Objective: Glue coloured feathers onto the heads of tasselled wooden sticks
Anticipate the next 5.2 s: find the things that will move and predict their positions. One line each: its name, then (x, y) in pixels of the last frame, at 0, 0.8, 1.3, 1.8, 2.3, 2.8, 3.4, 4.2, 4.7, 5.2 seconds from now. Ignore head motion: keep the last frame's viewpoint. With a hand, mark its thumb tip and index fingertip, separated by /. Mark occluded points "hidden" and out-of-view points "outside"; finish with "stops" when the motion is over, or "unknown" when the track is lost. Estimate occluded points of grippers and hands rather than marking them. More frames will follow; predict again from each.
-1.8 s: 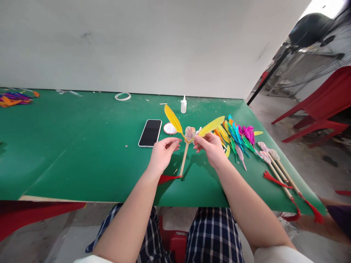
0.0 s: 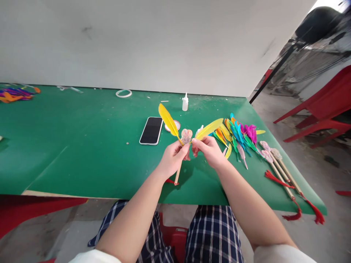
tasselled wooden stick with two yellow feathers: (183, 148) (183, 151) (185, 151) (186, 150) (185, 151) (185, 149) (164, 138) (177, 139) stops
left hand: (190, 144)/(189, 152) (189, 144)/(187, 154) (189, 146)/(188, 155) (187, 141)/(190, 155) (190, 144)/(188, 156) (190, 144)/(187, 155) (163, 130)/(172, 139) (178, 136)/(181, 137) stops
right hand: (192, 140)/(193, 149) (191, 141)/(193, 153) (191, 141)/(192, 154) (191, 140)/(195, 154) (191, 141)/(194, 155) (190, 148)/(195, 155) (185, 152)/(192, 158) (181, 161)/(186, 164) stops

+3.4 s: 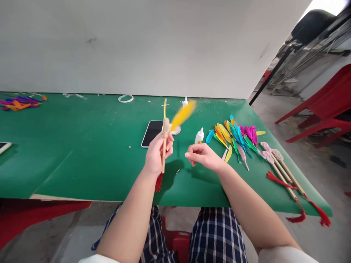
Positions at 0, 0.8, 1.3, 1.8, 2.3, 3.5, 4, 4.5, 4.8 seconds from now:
tasselled wooden stick with two yellow feathers: (165, 141) (178, 141) (179, 141) (179, 142) (181, 142) (187, 146) (186, 147) stops
left hand: (164, 134)/(173, 142) (178, 138)/(182, 140) (180, 139)/(183, 139) (180, 139)/(184, 141) (181, 140)/(185, 141) (188, 143)/(193, 149) (191, 143)/(192, 144) stops
right hand: (185, 155)/(192, 161) (182, 163)/(187, 167) (182, 163)/(186, 166) (181, 164)/(187, 167) (182, 163)/(187, 167) (199, 135)/(198, 138) (194, 137)/(195, 139) (193, 138)/(192, 140) (191, 140)/(190, 141)

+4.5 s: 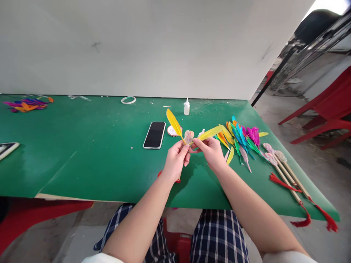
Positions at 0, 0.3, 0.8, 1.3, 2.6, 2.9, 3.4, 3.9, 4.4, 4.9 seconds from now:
left hand: (191, 144)/(192, 148) (190, 144)/(192, 145) (190, 144)/(191, 146) (189, 142)/(190, 143) (191, 144)/(191, 139) (189, 143)/(189, 137) (192, 146)/(193, 140) stops

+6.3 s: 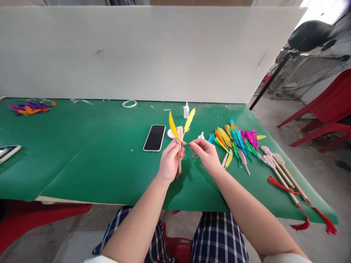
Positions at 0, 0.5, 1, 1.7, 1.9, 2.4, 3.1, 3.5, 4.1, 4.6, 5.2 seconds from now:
tasselled wooden stick with two yellow feathers: (180, 144) (176, 145) (179, 146) (185, 149) (186, 149) (187, 150) (187, 151) (187, 151) (187, 151) (187, 150) (184, 149)
left hand: (182, 143)/(186, 142) (180, 143)/(177, 139) (183, 144)/(179, 140) (188, 146)/(186, 143) (189, 146)/(188, 144) (187, 145)/(186, 142) (184, 144)/(183, 145) (182, 144)/(183, 145) (182, 143)/(183, 145) (185, 144)/(185, 146) (181, 143)/(183, 143)
right hand: (191, 144)/(190, 146) (189, 146)/(187, 147) (187, 148)/(185, 149) (190, 144)/(189, 144) (190, 145)/(189, 145) (190, 145)/(190, 147) (186, 150)/(187, 151) (186, 149)/(187, 151) (186, 149)/(189, 151) (187, 148)/(188, 151) (185, 150)/(183, 148)

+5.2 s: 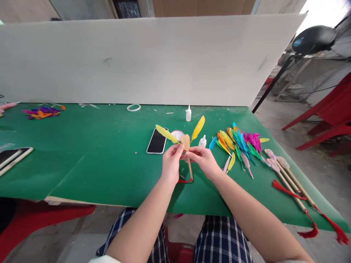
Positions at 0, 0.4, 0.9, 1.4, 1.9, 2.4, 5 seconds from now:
tasselled wooden stick with two yellow feathers: (187, 152) (187, 149) (162, 157) (188, 158) (190, 161) (190, 167) (190, 169)
white glue bottle with yellow label: (202, 142) (202, 142) (202, 142) (210, 138) (233, 134) (234, 134) (216, 145)
left hand: (184, 146)/(185, 146) (190, 149)/(192, 146) (164, 152)/(165, 154) (191, 151)/(191, 157) (193, 155)/(193, 162) (195, 161)/(191, 170) outside/(237, 254)
right hand: (187, 152)/(185, 151) (187, 152)/(190, 150) (217, 132)/(217, 129) (208, 138)/(211, 140) (224, 135)/(227, 136) (228, 138)/(232, 138) (246, 155)/(245, 147)

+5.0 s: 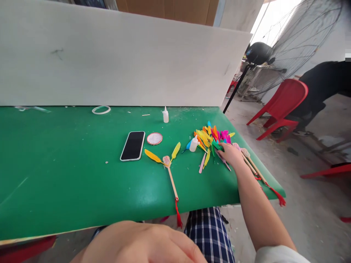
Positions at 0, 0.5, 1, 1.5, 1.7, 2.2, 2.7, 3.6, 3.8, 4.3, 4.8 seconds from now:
loose yellow feather: (231, 135) (231, 135) (233, 124) (207, 131) (206, 131) hidden hidden hidden hidden hidden hidden
flat pale pink strip: (202, 163) (202, 163) (202, 163) (202, 162) (198, 161) (195, 159) stops
orange feather: (216, 131) (216, 131) (216, 131) hidden hidden hidden (216, 130) (221, 124) (223, 122) (221, 126) (222, 126)
right hand: (218, 151)/(218, 144) (231, 132)/(233, 136) (237, 118)/(239, 120) (207, 131)/(210, 132) (202, 135)/(210, 134) (212, 130)/(213, 131) (214, 133)/(217, 134) unknown

